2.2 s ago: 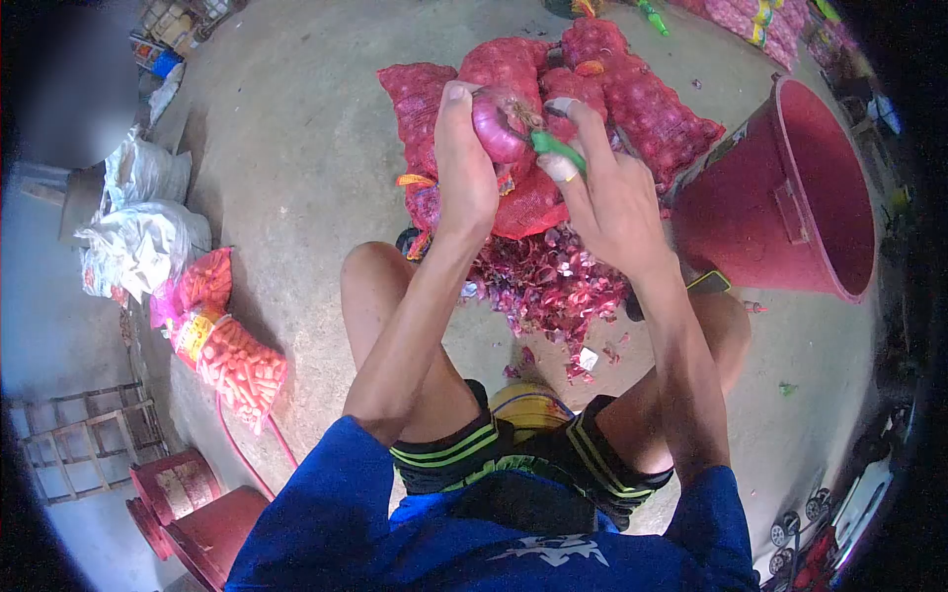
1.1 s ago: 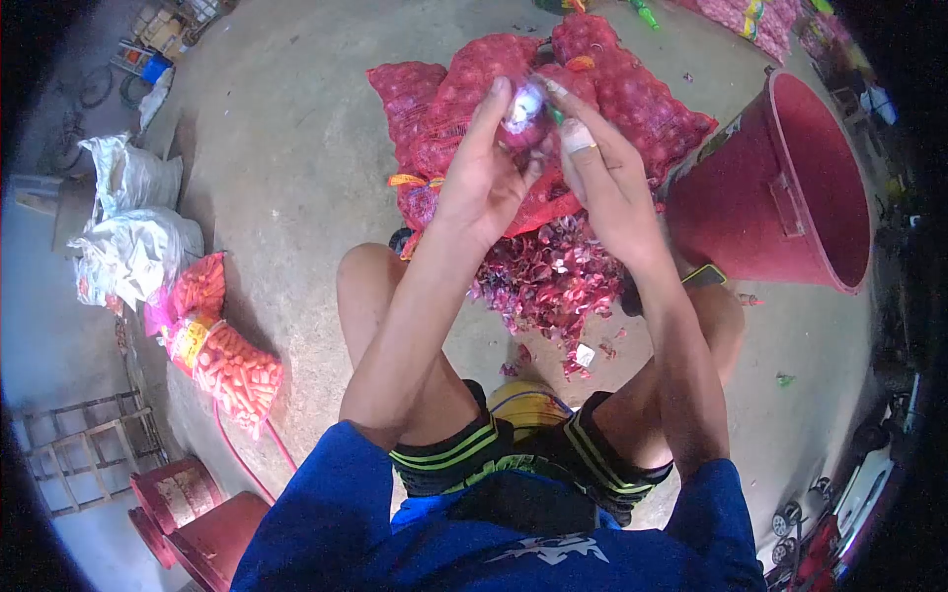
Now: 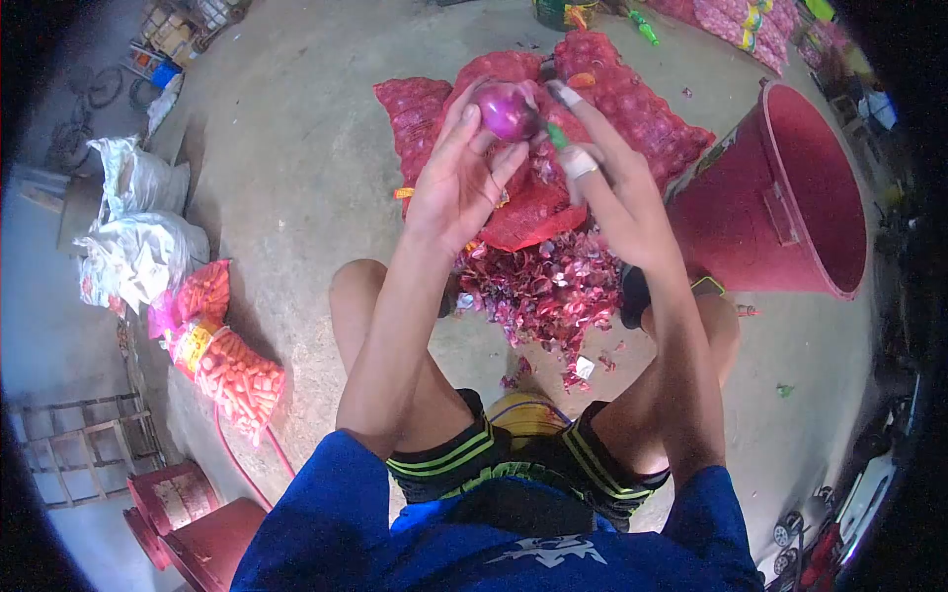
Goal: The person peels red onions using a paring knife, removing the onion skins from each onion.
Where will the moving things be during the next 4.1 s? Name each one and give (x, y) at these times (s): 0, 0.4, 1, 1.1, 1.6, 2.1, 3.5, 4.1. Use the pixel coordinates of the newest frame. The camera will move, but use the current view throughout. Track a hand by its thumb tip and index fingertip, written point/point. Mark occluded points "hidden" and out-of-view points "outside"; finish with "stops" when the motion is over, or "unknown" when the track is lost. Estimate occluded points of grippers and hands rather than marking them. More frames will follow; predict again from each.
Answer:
green-handled knife: (555, 135) (601, 97) (568, 126) (575, 119) (556, 128) (589, 110) (572, 125) (572, 114)
left hand: (469, 107)/(492, 87) (501, 129)/(488, 89) (488, 129)/(486, 100) (477, 124)/(481, 97) (511, 148)/(467, 97) (470, 121)/(502, 95) (484, 143)/(465, 89) (479, 138)/(500, 96)
right hand: (572, 165)/(562, 99) (600, 122)/(598, 82) (577, 145)/(559, 100) (582, 137)/(571, 86) (559, 153)/(545, 104) (596, 126)/(588, 93) (581, 155)/(570, 99) (580, 146)/(559, 95)

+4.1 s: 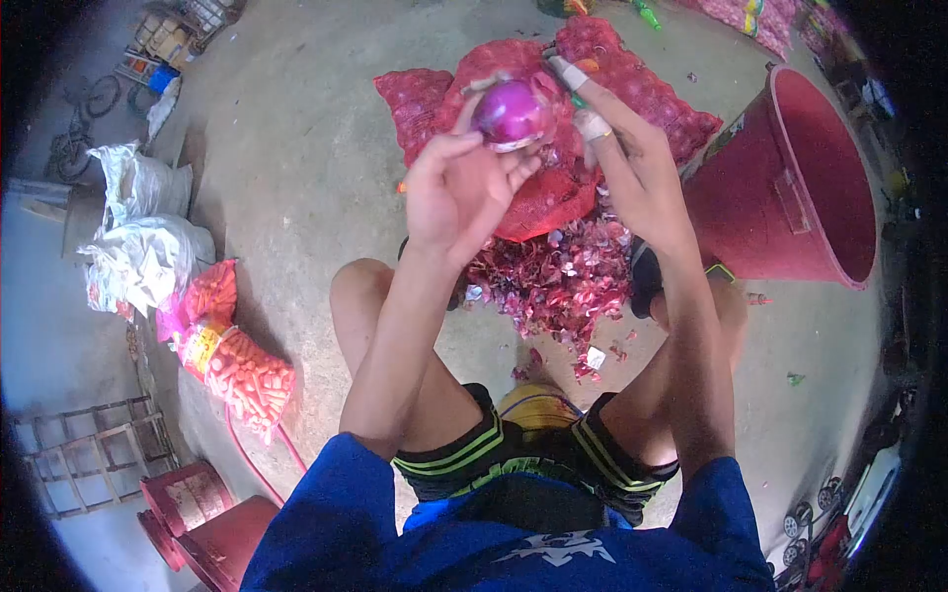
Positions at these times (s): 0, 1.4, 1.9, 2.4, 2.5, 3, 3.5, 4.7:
red onion: (512, 114) (493, 101) (491, 98) (491, 100) (490, 100) (499, 101) (521, 122) (546, 138)
green-handled knife: (578, 101) (585, 104) (558, 138) (562, 142) (560, 140) (572, 115) (581, 107) (622, 138)
left hand: (480, 129)/(501, 84) (483, 128)/(475, 86) (489, 139)/(461, 92) (501, 141)/(458, 88) (499, 140)/(457, 87) (514, 137)/(467, 82) (528, 156)/(492, 94) (564, 184)/(516, 103)
right hand: (586, 133)/(564, 81) (605, 130)/(597, 88) (565, 155)/(554, 97) (569, 168)/(565, 91) (565, 165)/(564, 87) (579, 143)/(576, 82) (590, 139)/(592, 77) (634, 155)/(624, 113)

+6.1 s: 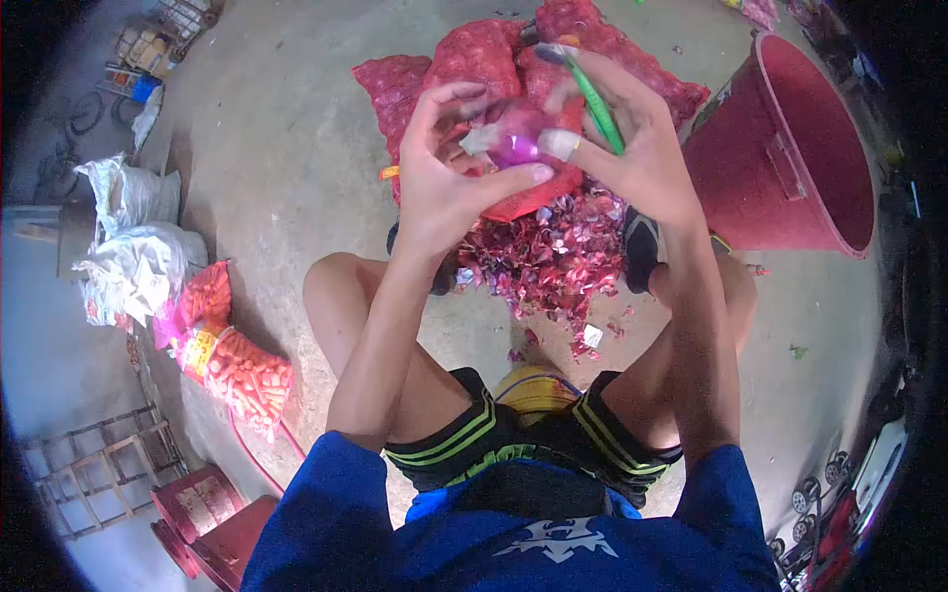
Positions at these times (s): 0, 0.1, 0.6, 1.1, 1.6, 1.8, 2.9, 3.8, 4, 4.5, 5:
red onion: (517, 136) (513, 137) (522, 130) (479, 101) (481, 100) (481, 102) (482, 102) (499, 113) (504, 104) (488, 106) (490, 111)
green-handled knife: (591, 98) (590, 103) (601, 89) (562, 141) (555, 129) (548, 138) (545, 137) (557, 134) (564, 127) (557, 131) (555, 129)
left hand: (543, 174)/(483, 94) (543, 168)/(478, 83) (539, 163)/(514, 89) (499, 133)/(467, 77) (504, 131)/(466, 71) (508, 138)/(467, 73) (451, 99)/(469, 83) (452, 92)/(499, 88) (487, 115)/(499, 80) (439, 86)/(478, 71) (451, 101)/(478, 87)
right hand: (548, 141)/(548, 66) (551, 149)/(555, 67) (594, 98)/(603, 60) (575, 165)/(557, 86) (560, 155)/(549, 88) (558, 158)/(544, 81) (559, 154)/(555, 72) (564, 151)/(562, 71) (572, 146)/(569, 61) (568, 151)/(565, 66) (582, 150)/(570, 63)

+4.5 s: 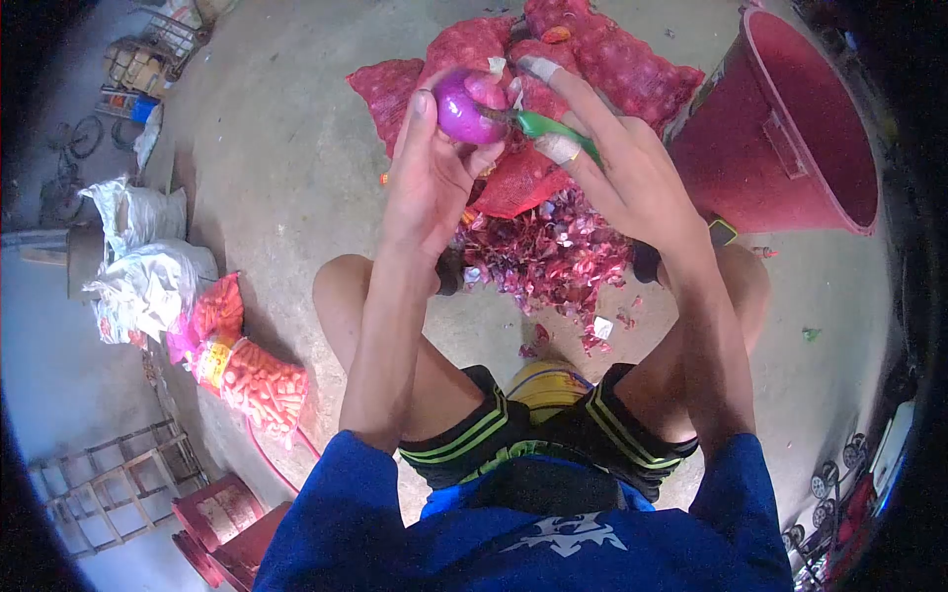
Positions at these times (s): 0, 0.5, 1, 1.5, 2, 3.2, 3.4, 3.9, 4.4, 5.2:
red onion: (471, 107) (472, 111) (466, 132) (479, 121) (482, 118) (488, 130) (476, 122) (461, 109) (450, 104) (425, 106)
green-handled knife: (539, 126) (537, 123) (555, 126) (542, 140) (533, 116) (545, 133) (590, 74) (537, 128) (530, 136) (562, 147)
left hand: (419, 91)/(459, 72) (432, 105)/(460, 88) (392, 107)/(475, 101) (436, 105)/(464, 100) (441, 99)/(472, 101) (454, 115)/(471, 98) (444, 125)/(450, 89) (497, 139)/(440, 74) (476, 125)/(419, 84) (341, 127)/(419, 70)
right hand: (552, 144)/(541, 60) (566, 142)/(546, 56) (578, 147)/(553, 77) (558, 165)/(519, 89) (545, 145)/(505, 87) (551, 147)/(538, 64) (600, 85)/(598, 49) (560, 148)/(540, 83) (556, 150)/(538, 80) (580, 121)/(540, 76)

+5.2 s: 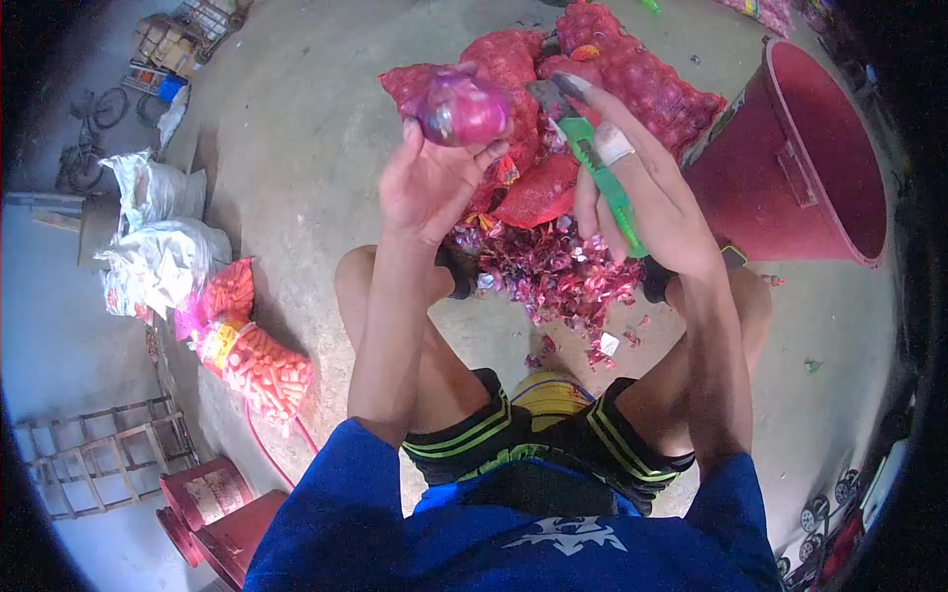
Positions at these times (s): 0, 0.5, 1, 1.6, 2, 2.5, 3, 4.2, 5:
red onion: (465, 110) (487, 124) (466, 90) (482, 110) (495, 107) (497, 102) (551, 139) hidden hidden
green-handled knife: (588, 160) (580, 170) (562, 136) (544, 132) (556, 108) (611, 90) (678, 88) (663, 173) (724, 200)
left hand: (385, 121)/(461, 76) (441, 123)/(489, 73) (496, 106)/(430, 59) (523, 134)/(462, 78) (519, 127)/(473, 80) (518, 142)/(468, 63) (540, 147)/(540, 107) (612, 127)/(589, 103) (585, 147)/(591, 131)
right hand: (607, 137)/(573, 93) (591, 154)/(553, 112) (574, 156)/(568, 81) (547, 154)/(528, 94) (558, 126)/(541, 78) (620, 105)/(612, 67) (611, 97)/(656, 40) (675, 197)/(680, 144) (725, 213)/(728, 176)

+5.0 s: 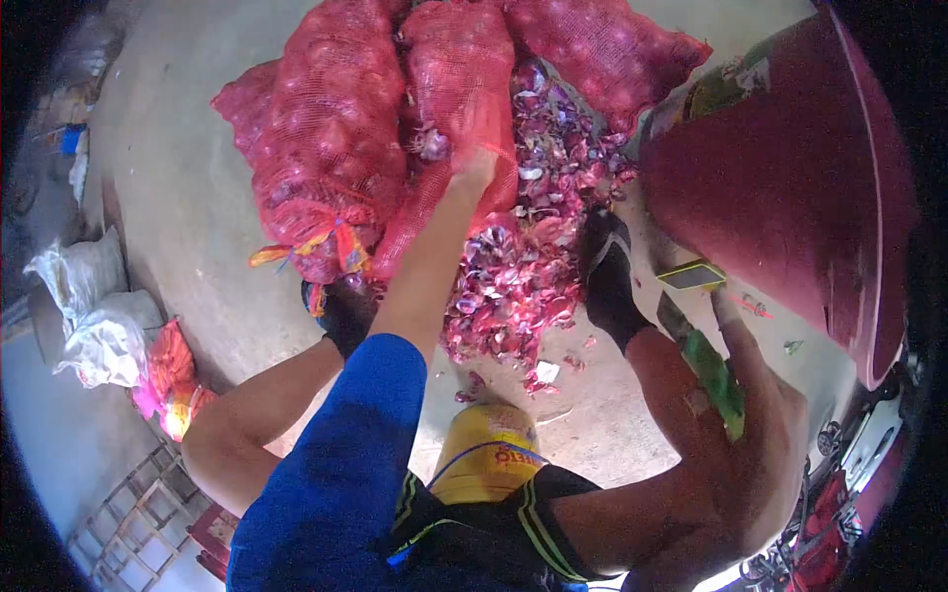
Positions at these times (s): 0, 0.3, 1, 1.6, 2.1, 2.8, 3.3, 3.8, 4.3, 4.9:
green-handled knife: (704, 364) (702, 345) outside (312, 572) (311, 565) (282, 582) (286, 566) outside (354, 479) outside
red onion: hidden hidden (219, 556) (210, 535) (221, 533) (196, 539) (192, 547) (311, 588) (202, 529) (212, 552)
left hand: (487, 131)/(494, 106) (487, 110)/(485, 101) outside/(128, 497) (286, 561)/(153, 505) (293, 556)/(156, 502) (266, 571)/(133, 502) (265, 577)/(126, 509) outside/(278, 539) (219, 562)/(132, 461) (269, 581)/(133, 497)
right hand: (697, 391)/(729, 302) (697, 376)/(724, 285) outside (362, 568)/(259, 591) (358, 563)/(255, 575) outside/(226, 575) (342, 574)/(228, 572) outside (393, 533)/(378, 438) outside

